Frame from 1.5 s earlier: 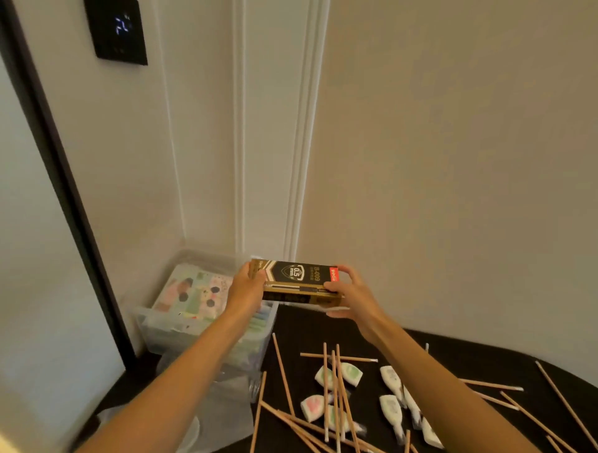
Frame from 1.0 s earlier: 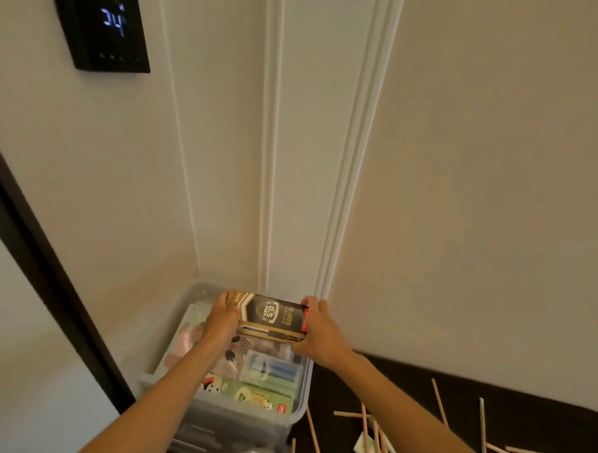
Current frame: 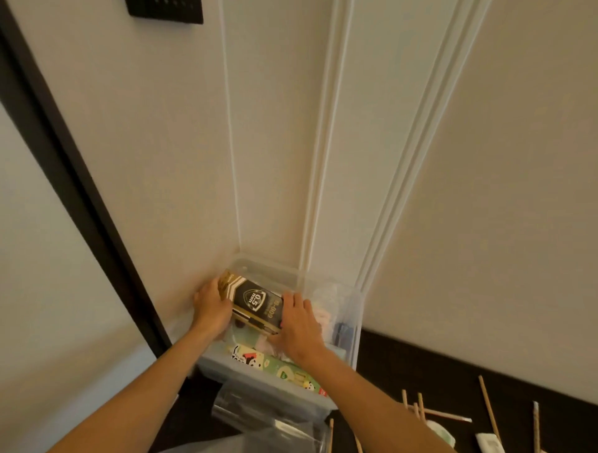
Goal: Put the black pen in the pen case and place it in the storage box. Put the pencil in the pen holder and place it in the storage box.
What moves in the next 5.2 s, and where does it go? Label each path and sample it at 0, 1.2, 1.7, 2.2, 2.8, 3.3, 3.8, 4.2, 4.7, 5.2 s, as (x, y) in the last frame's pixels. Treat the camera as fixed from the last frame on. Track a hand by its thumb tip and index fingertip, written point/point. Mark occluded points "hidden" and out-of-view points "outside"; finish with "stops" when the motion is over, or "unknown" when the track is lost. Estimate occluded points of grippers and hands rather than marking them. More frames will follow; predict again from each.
black and gold pen box: (252, 303) (253, 329) stops
clear plastic pencil tube: (268, 418) (268, 418) (268, 418) outside outside outside outside outside outside outside
left hand: (231, 295)/(230, 280) outside (312, 443)/(336, 414) outside outside outside outside outside outside outside
right hand: (264, 334)/(279, 296) (410, 428)/(426, 394) outside/(407, 441) outside outside outside outside outside outside outside

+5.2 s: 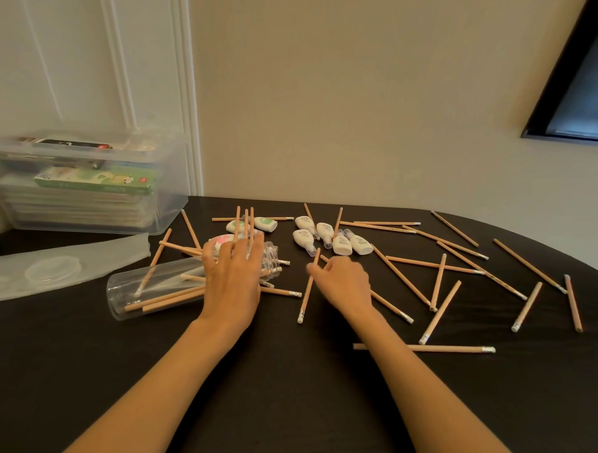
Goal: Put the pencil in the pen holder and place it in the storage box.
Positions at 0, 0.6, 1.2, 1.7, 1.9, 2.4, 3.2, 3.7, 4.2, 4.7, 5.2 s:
clear plastic pencil tube: (192, 279) (183, 277) (213, 284) (167, 288) (165, 288) (174, 286) (165, 287) (170, 288) (201, 287) (207, 281) (224, 285)
wooden pencil: (309, 285) (300, 245) (218, 298) hidden hidden hidden hidden hidden hidden hidden hidden
wooden pencil: (262, 289) (262, 289) (262, 289) (266, 288) (286, 267) (285, 266) hidden hidden hidden hidden hidden
wooden pencil: (263, 282) (263, 282) (263, 282) (263, 282) (263, 282) (263, 282) (267, 269) (313, 254) hidden hidden hidden
wooden pencil: (372, 293) (372, 293) (372, 293) (372, 293) (372, 293) (372, 293) (372, 293) (372, 293) (362, 284) (352, 265) (308, 264)
left hand: (257, 270)/(259, 217) (245, 268)/(248, 221) (282, 294)/(287, 241) (234, 267)/(235, 222) (234, 270)/(233, 222) (242, 272)/(243, 225) (233, 273)/(233, 224) (238, 276)/(237, 227) (267, 280)/(271, 233) (270, 275)/(273, 229) (289, 275)/(292, 227)
right hand: (311, 265)/(321, 280) (323, 254)/(315, 261) (317, 239)/(299, 245) (281, 291)/(285, 294) (317, 258)/(312, 261) (328, 248)/(320, 245) (281, 270)/(278, 273) (368, 245)/(367, 240) (346, 265)/(345, 265) (366, 271)/(366, 273) (317, 264)/(310, 251)

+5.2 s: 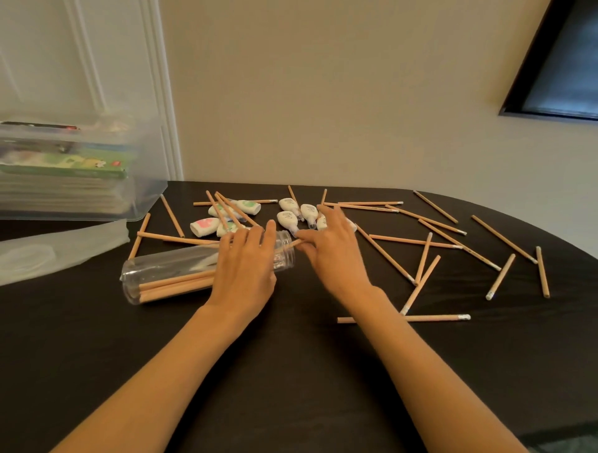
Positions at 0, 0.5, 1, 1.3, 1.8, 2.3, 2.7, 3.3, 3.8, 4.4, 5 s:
clear plastic pencil tube: (206, 267) (209, 275) (212, 283) (203, 276) (201, 264) (195, 248) (175, 240) (158, 238) (166, 241) stops
wooden pencil: (405, 319) (405, 319) (395, 314) (367, 270) (323, 234) (282, 209) hidden hidden hidden hidden hidden
wooden pencil: (240, 212) (240, 212) (240, 212) (240, 212) (240, 212) (240, 212) (240, 212) (232, 208) (282, 213) (239, 232) hidden
wooden pencil: (232, 215) (232, 215) (232, 215) (232, 215) (232, 215) (232, 215) (232, 215) (232, 215) (232, 215) (232, 215) (268, 214)
left hand: (273, 255)/(273, 207) (278, 267)/(280, 216) (277, 284)/(284, 231) (260, 291)/(266, 246) (263, 275)/(255, 227) (255, 251)/(241, 212) (232, 239)/(215, 199) (215, 229)/(202, 193) (227, 231)/(217, 194) stops
right hand: (300, 243)/(293, 231) (347, 281)/(327, 257) (362, 305)/(360, 296) (331, 263)/(316, 255) (295, 240)/(288, 236) (297, 218)/(316, 205) (278, 212)/(266, 179) (244, 226)/(252, 233) (322, 209)/(318, 207) (279, 209)/(255, 219) (307, 208)/(301, 208)

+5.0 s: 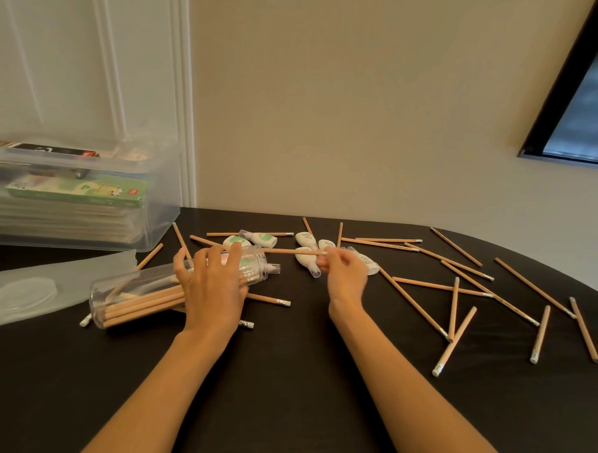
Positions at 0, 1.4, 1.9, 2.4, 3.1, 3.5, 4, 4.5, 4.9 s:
clear plastic pencil tube: (179, 285) (173, 286) (185, 287) (212, 291) (304, 305) (295, 306) (259, 298) (231, 292) (229, 293)
wooden pencil: (211, 243) (285, 243) (299, 270) (286, 285) hidden hidden hidden hidden hidden
wooden pencil: (455, 341) (455, 341) (455, 341) (455, 341) (455, 343) (463, 335) (416, 289) (387, 257) (361, 248)
wooden pencil: (453, 308) (453, 308) (453, 308) (453, 308) (453, 308) (464, 295) (413, 240) (386, 225) (348, 244)
left hand: (247, 273)/(238, 232) (241, 273)/(231, 232) (251, 286)/(244, 243) (277, 293)/(271, 247) (360, 323)/(363, 271) (357, 311)/(357, 260) (325, 294)/(318, 243) (296, 284)/(288, 236) (295, 284)/(287, 236)
right hand: (331, 248)/(325, 248) (338, 242)/(335, 238) (344, 254)/(340, 251) (318, 270)/(288, 277) (450, 317)/(468, 336) (458, 305)/(455, 312) (402, 274)/(387, 265) (381, 247)/(366, 262) (351, 278)/(340, 280)

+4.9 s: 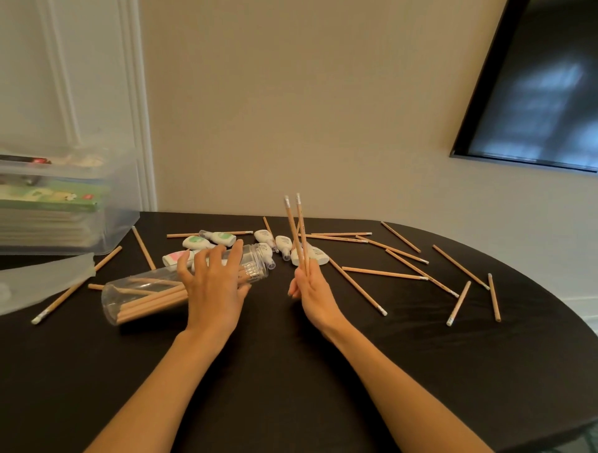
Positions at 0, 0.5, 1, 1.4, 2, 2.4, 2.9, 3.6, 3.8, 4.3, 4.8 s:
clear plastic pencil tube: (185, 284) (205, 285) (196, 284) (194, 282) (212, 290) (232, 289) (266, 283) (265, 287) (248, 285) (201, 284) (187, 285)
wooden pencil: (303, 238) (342, 247) (302, 234) (267, 266) hidden hidden hidden hidden hidden hidden hidden
wooden pencil: (294, 235) (336, 245) (300, 230) (263, 263) hidden hidden hidden hidden hidden hidden hidden
wooden pencil: (358, 287) (358, 287) (358, 287) (358, 287) (358, 287) (358, 287) (367, 271) (370, 234) (415, 222) (317, 250) (302, 285)
wooden pencil: (385, 274) (385, 274) (385, 274) (385, 274) (385, 274) (385, 274) (385, 274) (374, 244) (383, 258) (306, 255) (302, 286)
left hand: (247, 273)/(237, 231) (270, 280)/(260, 236) (258, 286)/(243, 245) (258, 274)/(243, 234) (274, 281)/(263, 239) (292, 280)/(285, 238) (318, 281)/(314, 241) (318, 291)/(315, 249) (302, 293)/(296, 251) (264, 273)/(254, 231) (252, 271)/(242, 232)
right hand: (297, 265)/(287, 268) (315, 245)/(308, 245) (269, 245)/(264, 247) (294, 224)/(286, 225) (318, 231)/(310, 234) (334, 252)/(323, 256) (377, 280)/(380, 268) (373, 251)/(371, 260) (387, 238)/(370, 250) (325, 271)/(323, 288) (319, 293)/(322, 312)

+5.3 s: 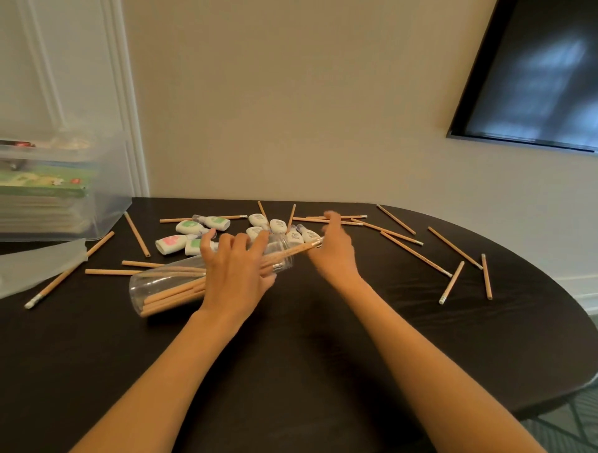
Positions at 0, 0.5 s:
clear plastic pencil tube: (210, 275) (234, 279)
left hand: (272, 272)/(261, 234) (297, 265)/(288, 226)
right hand: (304, 242)/(319, 212) (318, 295)/(283, 262)

